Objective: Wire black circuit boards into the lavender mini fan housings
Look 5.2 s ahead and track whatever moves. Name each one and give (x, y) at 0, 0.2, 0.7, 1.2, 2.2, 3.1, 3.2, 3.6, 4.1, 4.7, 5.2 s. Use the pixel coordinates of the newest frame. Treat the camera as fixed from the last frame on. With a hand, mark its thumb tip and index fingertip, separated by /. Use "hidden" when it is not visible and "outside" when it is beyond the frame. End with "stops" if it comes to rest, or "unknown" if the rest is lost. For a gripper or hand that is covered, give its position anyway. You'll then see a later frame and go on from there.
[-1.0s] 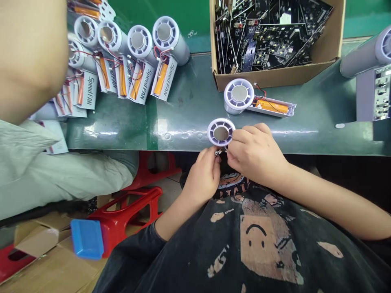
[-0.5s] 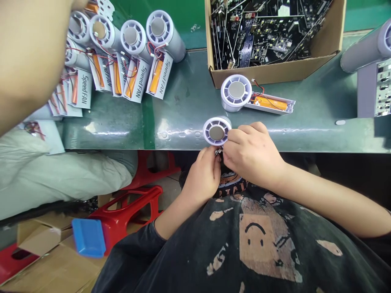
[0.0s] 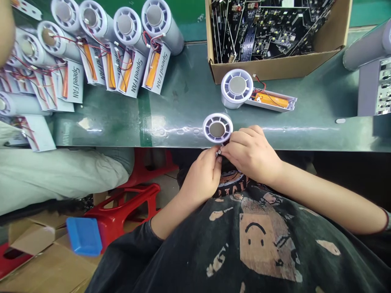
lavender mini fan housing: (219, 133) (221, 131) (226, 138) (226, 138) (226, 140) (224, 132) (227, 130) (225, 132) (223, 134) (224, 133) (221, 137)
left hand: (219, 156)/(223, 150) (220, 157)/(226, 150) (219, 156)/(223, 151) (217, 151)/(224, 149) (215, 152)/(222, 147) (224, 160)/(226, 154) (223, 160)/(226, 157) (221, 158)/(223, 159) (221, 157)/(218, 147) (217, 167)/(225, 143) (212, 170)/(229, 146)
right hand: (222, 148)/(227, 155) (224, 150)/(226, 152) (237, 150)/(227, 143) (246, 148)/(239, 138) (244, 152)/(232, 158) (230, 155)/(229, 159) (231, 155)/(229, 159) (229, 153)/(229, 159) (230, 146)/(231, 154) (230, 152)/(227, 157) (228, 152)/(234, 160)

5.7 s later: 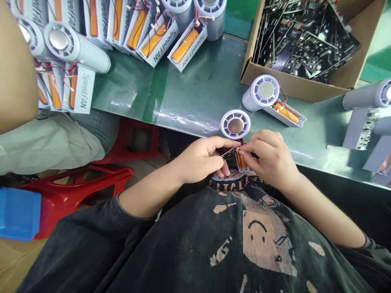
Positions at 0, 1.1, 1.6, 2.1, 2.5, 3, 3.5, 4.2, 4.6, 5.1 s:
lavender mini fan housing: (236, 134) (240, 133) (240, 131) (241, 129) (241, 130) (243, 129) (240, 131) (246, 129) (246, 129) (245, 132)
black circuit board: (229, 155) (224, 150) (224, 149) (225, 148) (226, 148) (229, 148) (234, 154) (242, 162) (254, 156) (248, 162)
left hand: (221, 164)/(242, 146) (217, 160)/(233, 145) (225, 153)/(232, 148) (227, 148)/(231, 146) (225, 150)/(234, 142) (227, 150)/(239, 141) (229, 154)/(238, 146) (227, 159)/(244, 149) (238, 152)/(251, 137) (235, 147)/(237, 145)
right hand: (243, 150)/(243, 154) (237, 149)/(233, 148) (235, 149)/(235, 150) (239, 147)/(236, 150) (240, 145)/(238, 151) (241, 143)/(241, 152) (238, 145)/(241, 150) (238, 170)/(238, 168) (246, 162)/(244, 167) (239, 158)/(235, 161)

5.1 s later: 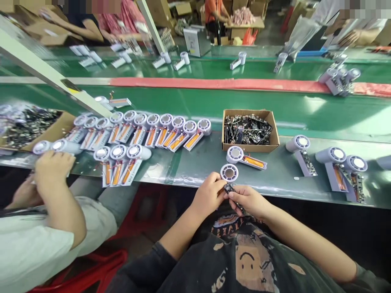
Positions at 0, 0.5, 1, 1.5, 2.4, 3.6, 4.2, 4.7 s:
lavender mini fan housing: (229, 177) (224, 181) (223, 179) (224, 177) (224, 176) (222, 183) (220, 184) (249, 197)
black circuit board: (233, 196) (237, 195) (238, 194) (236, 193) (236, 190) (231, 187) (230, 188) hidden
left hand: (226, 189)/(227, 187) (215, 186)/(218, 184) (219, 183)/(220, 185) (220, 183)/(221, 182) (213, 190)/(222, 180) (228, 192)/(218, 171) (223, 191)/(218, 169) (209, 191)/(205, 169)
right hand: (226, 193)/(227, 199) (231, 190)/(232, 192) (231, 190)/(233, 194) (230, 188)/(231, 191) (229, 188)/(233, 192) (232, 193)/(230, 185) (228, 193)/(228, 180) (256, 194)/(256, 184)

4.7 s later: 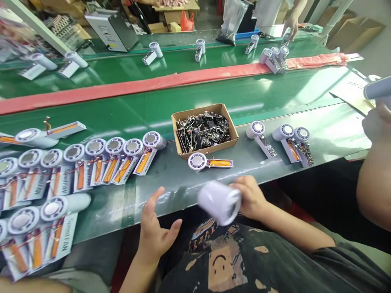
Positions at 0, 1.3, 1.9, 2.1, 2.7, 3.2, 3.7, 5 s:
lavender mini fan housing: (221, 202) (248, 150) stops
lavender mini fan housing: (206, 162) (206, 162) (206, 164) (207, 170) (202, 171) (201, 176) (204, 185) (204, 184)
black circuit board: hidden hidden hidden hidden (189, 218) (171, 209) (194, 199) hidden
left hand: (178, 214)/(161, 195) (185, 193)/(187, 183) (197, 174)/(205, 163) (196, 180)/(204, 169) (191, 198)/(191, 197) (180, 214)/(179, 197) (202, 196)/(201, 190) (205, 194)/(206, 192)
right hand: (229, 194)/(226, 184) (253, 167)/(252, 157) (222, 175)/(215, 168) (216, 141)/(207, 135) (208, 202)/(199, 202) (208, 177)/(208, 179) (206, 184)/(209, 181) (205, 183)/(202, 180)

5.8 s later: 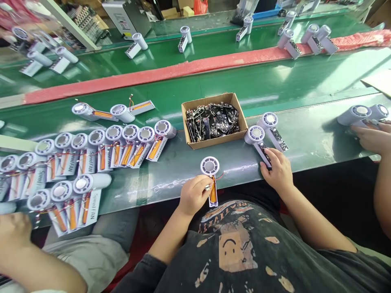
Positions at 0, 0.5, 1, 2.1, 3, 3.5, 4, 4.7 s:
lavender mini fan housing: (258, 142) (258, 142) (258, 142) (258, 142) (259, 140) (259, 141) (260, 137) (305, 119)
black circuit board: (265, 155) (265, 155) (265, 155) (265, 155) (265, 152) (267, 153) (269, 147) (291, 141)
lavender mini fan with circuit board: (272, 129) (272, 129) (272, 129) (272, 129) (272, 129) (272, 127) (272, 127) (324, 114)
right hand: (262, 162)/(263, 149) (263, 163)/(266, 150) (264, 162)/(264, 153) (264, 162)/(266, 151) (263, 150)/(276, 134) (276, 147)/(278, 138) (265, 148)/(283, 127) (281, 135)/(296, 122)

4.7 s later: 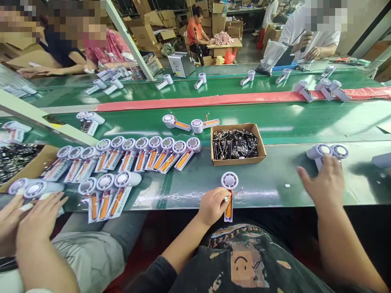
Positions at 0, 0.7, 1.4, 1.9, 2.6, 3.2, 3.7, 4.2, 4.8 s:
black circuit board: (305, 173) (328, 171) stops
lavender mini fan housing: (229, 190) (229, 190) (229, 190) (229, 190) (229, 190) (229, 190) (233, 181) (240, 179) (235, 180)
black circuit board: (225, 199) hidden hidden hidden hidden hidden (160, 201) (233, 190) (223, 190)
lavender mini fan housing: (174, 123) (175, 118) (211, 114) (215, 111) (145, 198) (151, 183) (155, 183) stops
lavender mini fan housing: (203, 125) (203, 125) (238, 120) (240, 117) (160, 192) (168, 180) (172, 179) stops
left hand: (227, 196)/(231, 195) (199, 128)/(197, 125) (232, 122)/(229, 119) (237, 123)/(234, 119) (158, 212)/(174, 210) (146, 197)/(171, 193) (176, 197)/(175, 190) (235, 188)/(234, 188) (230, 190)/(231, 191)
right hand: (296, 167)/(311, 156) (254, 184)/(254, 173) unknown

